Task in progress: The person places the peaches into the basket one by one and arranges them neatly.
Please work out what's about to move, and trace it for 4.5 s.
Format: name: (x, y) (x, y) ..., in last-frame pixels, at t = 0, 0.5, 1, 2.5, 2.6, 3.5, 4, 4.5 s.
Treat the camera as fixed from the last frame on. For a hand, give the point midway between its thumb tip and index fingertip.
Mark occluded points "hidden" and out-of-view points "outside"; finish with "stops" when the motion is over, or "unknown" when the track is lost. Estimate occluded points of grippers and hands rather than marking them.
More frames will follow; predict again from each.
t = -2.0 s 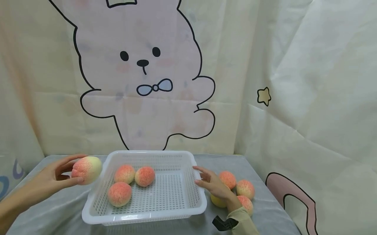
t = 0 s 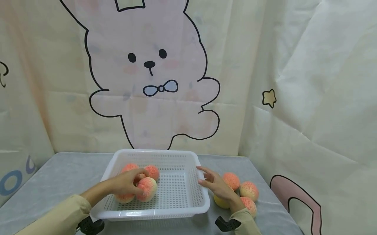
left hand: (149, 189) (151, 192) (151, 193) (146, 188) (144, 186) (117, 164) (111, 172) (111, 172)

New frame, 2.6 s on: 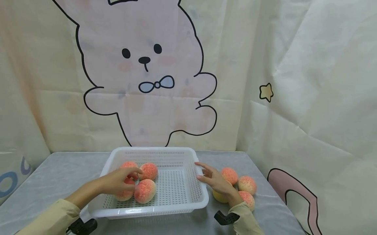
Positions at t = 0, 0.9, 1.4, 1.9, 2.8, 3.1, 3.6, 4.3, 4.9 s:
yellow peach with red tip: (219, 196) (219, 196) (219, 196) (219, 196) (219, 196) (223, 191) (223, 192) (221, 189) (205, 150)
left hand: (143, 184) (114, 163) (108, 171) stops
right hand: (198, 171) (198, 171) (198, 171) (202, 169) (219, 178) (223, 184) (223, 188) (221, 186) (206, 147)

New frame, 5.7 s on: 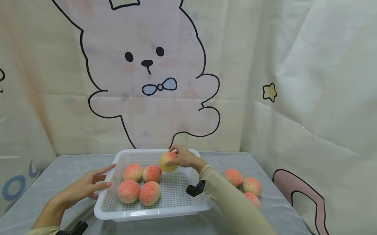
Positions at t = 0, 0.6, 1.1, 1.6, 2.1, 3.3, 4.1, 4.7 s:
yellow peach with red tip: (169, 163) (171, 176) (171, 173) stops
pale pink-speckled peach: (252, 187) (252, 187) (252, 187) (252, 187) (252, 187) (252, 187) (255, 175) (244, 169)
right hand: (168, 159) (171, 174) (170, 170) (172, 163) (193, 158) (251, 184) (255, 172) (245, 166)

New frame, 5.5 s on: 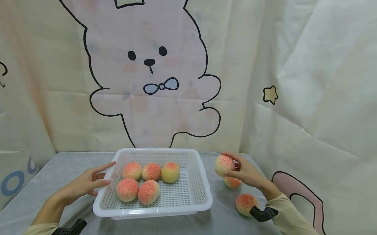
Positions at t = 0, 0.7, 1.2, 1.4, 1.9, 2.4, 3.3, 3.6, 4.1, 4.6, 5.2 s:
pale pink-speckled peach: (225, 166) (204, 169) (190, 176) (184, 180) (172, 192) (168, 198) stops
right hand: (225, 164) (205, 168) (189, 175) (183, 178) (170, 191) (166, 198) (165, 196) (171, 189) (189, 174) (211, 166) (228, 164)

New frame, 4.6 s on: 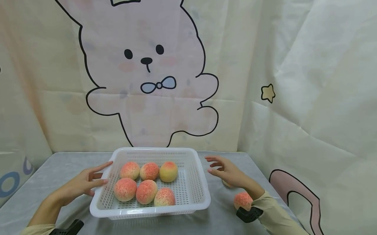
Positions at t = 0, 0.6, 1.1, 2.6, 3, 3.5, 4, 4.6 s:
pink peach: (227, 183) (227, 183) (230, 177) (186, 172) (177, 176) (176, 184) stops
right hand: (209, 165) (226, 163) (230, 176) (184, 173) (177, 178) (176, 185) (176, 186) (180, 174)

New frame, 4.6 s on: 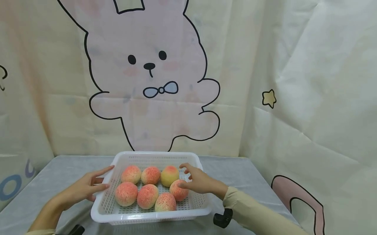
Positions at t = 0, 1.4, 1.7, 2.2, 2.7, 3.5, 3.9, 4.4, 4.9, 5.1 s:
pink peach: (247, 205) (247, 205) (247, 205) (245, 207) (241, 196) (232, 184) (221, 174) (201, 167) (188, 165) (184, 166)
right hand: (181, 178) (240, 189) (245, 199) (247, 205) (244, 194) (233, 182) (221, 173) (200, 166) (187, 165) (184, 165)

